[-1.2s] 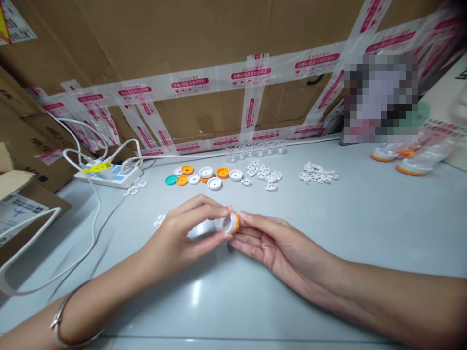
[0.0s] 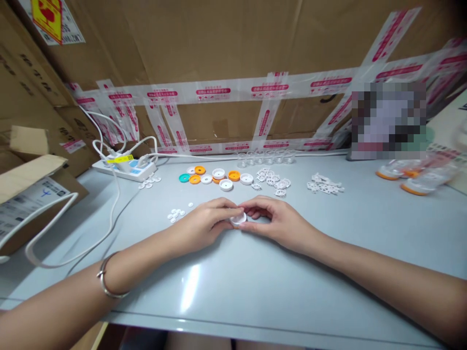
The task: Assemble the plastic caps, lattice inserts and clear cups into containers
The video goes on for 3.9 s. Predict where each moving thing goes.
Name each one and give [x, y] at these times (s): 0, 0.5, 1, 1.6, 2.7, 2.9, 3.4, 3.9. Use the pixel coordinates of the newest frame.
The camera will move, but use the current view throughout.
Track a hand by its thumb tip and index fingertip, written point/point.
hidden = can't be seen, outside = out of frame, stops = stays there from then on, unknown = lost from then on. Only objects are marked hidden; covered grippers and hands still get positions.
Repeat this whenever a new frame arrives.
small clear container with orange and white cap: [239, 219] [236, 218] [238, 218] [240, 215] [247, 207] [250, 203] [234, 202] [225, 206]
left hand: [232, 223]/[250, 217] [233, 219]/[237, 216] [234, 217]/[236, 217] [234, 222]/[235, 217] [239, 219]/[252, 209] [239, 217]/[256, 204] [228, 214]/[234, 166] [216, 215]/[232, 192]
right hand: [239, 226]/[235, 213] [239, 226]/[231, 216] [239, 229]/[235, 218] [238, 225]/[235, 215] [253, 211]/[246, 207] [258, 205]/[250, 201] [247, 203]/[237, 200] [237, 210]/[234, 202]

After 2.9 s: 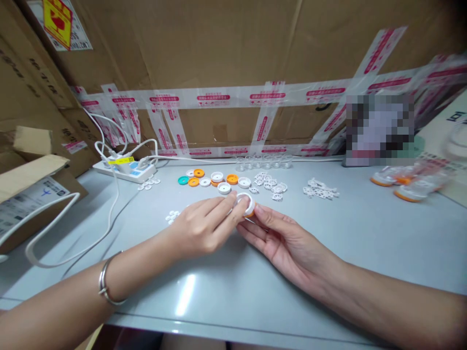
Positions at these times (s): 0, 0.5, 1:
small clear container with orange and white cap: [247, 205] [231, 204] [222, 208]
left hand: [236, 219]/[252, 206] [225, 216]/[232, 170] [214, 216]/[229, 194]
right hand: [255, 207]/[247, 203] [243, 204]/[234, 202] [234, 211]/[231, 204]

